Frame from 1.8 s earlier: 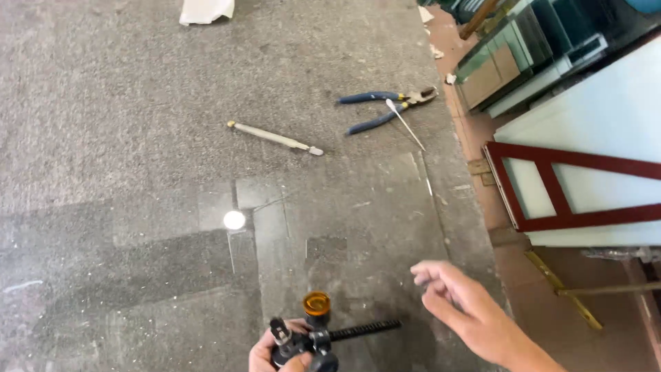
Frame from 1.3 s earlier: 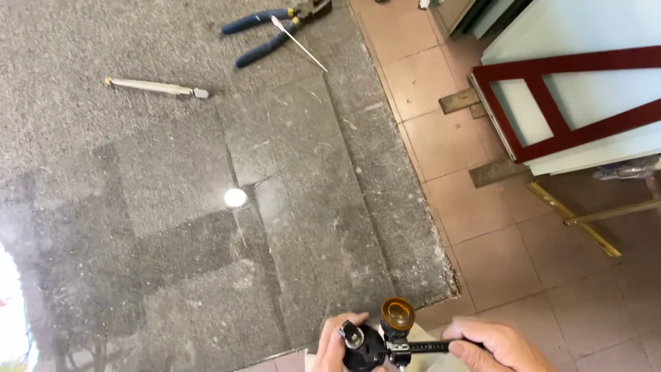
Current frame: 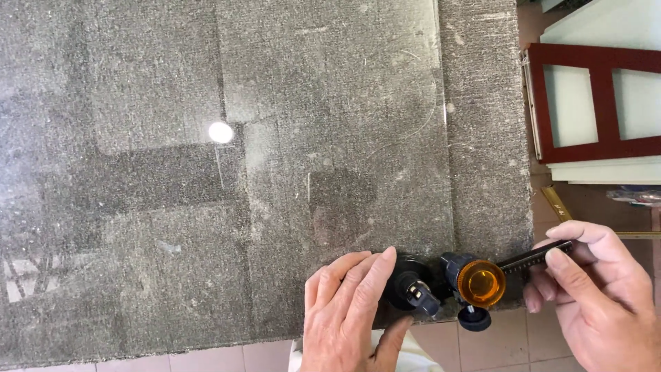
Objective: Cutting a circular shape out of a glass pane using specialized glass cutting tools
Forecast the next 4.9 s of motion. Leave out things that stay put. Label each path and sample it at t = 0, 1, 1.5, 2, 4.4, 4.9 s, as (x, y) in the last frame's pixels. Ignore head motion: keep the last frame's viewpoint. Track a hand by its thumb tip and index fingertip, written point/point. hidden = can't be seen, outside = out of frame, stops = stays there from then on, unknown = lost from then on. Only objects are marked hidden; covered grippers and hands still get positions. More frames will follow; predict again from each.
black circle glass cutter with orange cap: (460, 284) (436, 268) (445, 248) (449, 249) hidden hidden
left hand: (412, 315)/(390, 252) (402, 297)/(384, 259) (393, 264)/(398, 257) (400, 257)/(393, 257) unknown
right hand: (554, 260)/(551, 237) (516, 175)/(508, 147) (528, 195)/(519, 162) (516, 182)/(511, 152) unknown

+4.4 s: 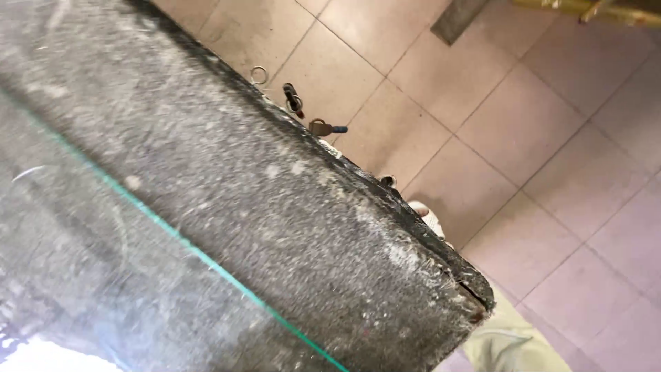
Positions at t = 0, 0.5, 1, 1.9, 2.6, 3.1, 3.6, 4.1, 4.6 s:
black circle glass cutter with orange cap: hidden hidden (376, 322) (349, 357) outside hidden hidden outside outside

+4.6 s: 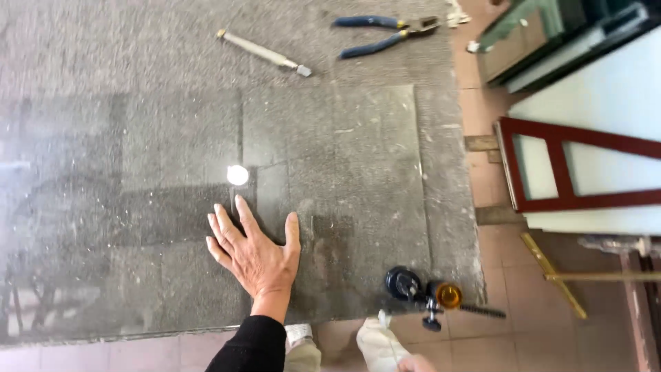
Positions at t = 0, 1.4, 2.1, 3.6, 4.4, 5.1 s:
black circle glass cutter with orange cap: (431, 297) (431, 297) (431, 297) (430, 293) (408, 310) (353, 294)
long cotton swab: hidden (432, 254) (448, 269) (398, 67) stops
left hand: (293, 216)/(237, 199) (297, 222)/(243, 197) (301, 216)/(246, 194) (301, 217)/(243, 193) (269, 241)/(213, 206) (218, 231)/(155, 205)

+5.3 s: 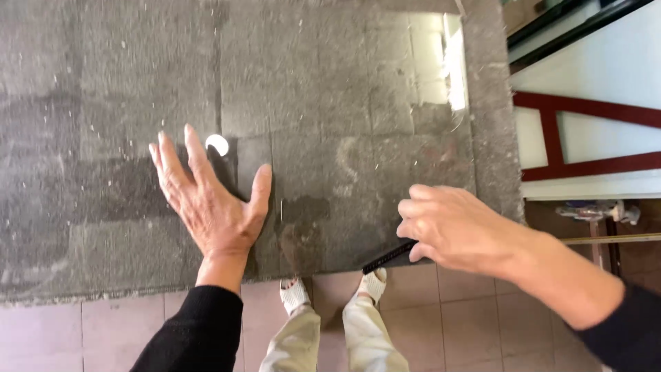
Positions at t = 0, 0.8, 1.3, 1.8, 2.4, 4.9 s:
black circle glass cutter with orange cap: (398, 253) (451, 210) (477, 216) (476, 232) (476, 242) (260, 78)
left hand: (266, 168)/(187, 131) (268, 171)/(188, 134) (270, 171)/(190, 134) (270, 172)/(190, 133) (271, 174)/(190, 133) (252, 67)/(232, 59)
right hand: (409, 255)/(424, 243) (431, 190)/(459, 193) (500, 202)/(508, 220) (507, 240)/(509, 247) (504, 254)/(504, 270) outside

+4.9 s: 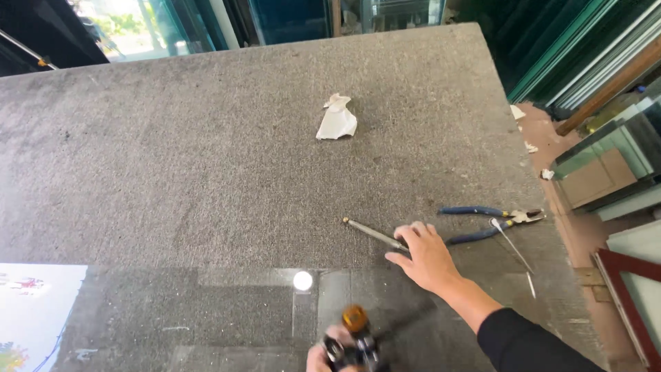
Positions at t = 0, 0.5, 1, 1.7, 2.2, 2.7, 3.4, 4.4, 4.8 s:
pen-style glass cutter with brass end: (380, 237) (530, 334) outside outside outside outside outside outside outside
black circle glass cutter with orange cap: (354, 348) (316, 216) (331, 230) stops
large clear glass pane: (258, 325) (258, 325) (258, 325) (258, 325) (258, 325) (258, 325) (258, 325) (334, 360) (336, 353)
left hand: (349, 341)/(335, 336) (321, 229)/(310, 225) (370, 336)/(327, 310) outside outside outside outside outside outside
right hand: (392, 256)/(401, 243) outside outside outside outside outside outside outside outside

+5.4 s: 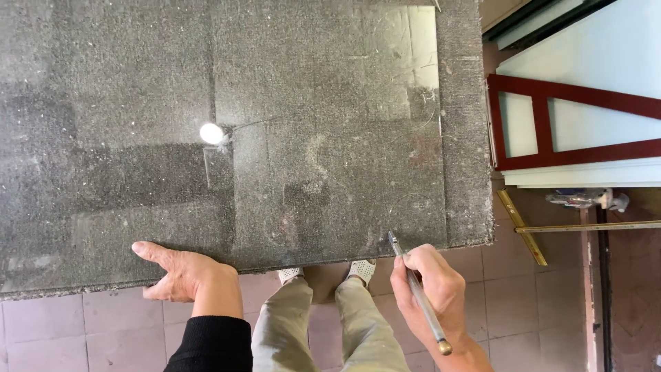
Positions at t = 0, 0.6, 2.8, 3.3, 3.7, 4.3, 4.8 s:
pen-style glass cutter with brass end: (418, 292) (542, 326) outside outside outside (506, 151) (506, 189)
large clear glass pane: (222, 136) (201, 149) (201, 149) (227, 112) (250, 108) (272, 107) (279, 105)
left hand: (156, 233)/(156, 271) (171, 269)/(174, 288) (414, 244)/(411, 251) (413, 247)/(413, 247) (408, 244)/(410, 248) (413, 248)/(423, 254) (410, 247)/(420, 252)
right hand: (387, 281)/(406, 270) (534, 310)/(531, 324) outside outside outside (491, 175)/(476, 180) (481, 206)/(482, 204)

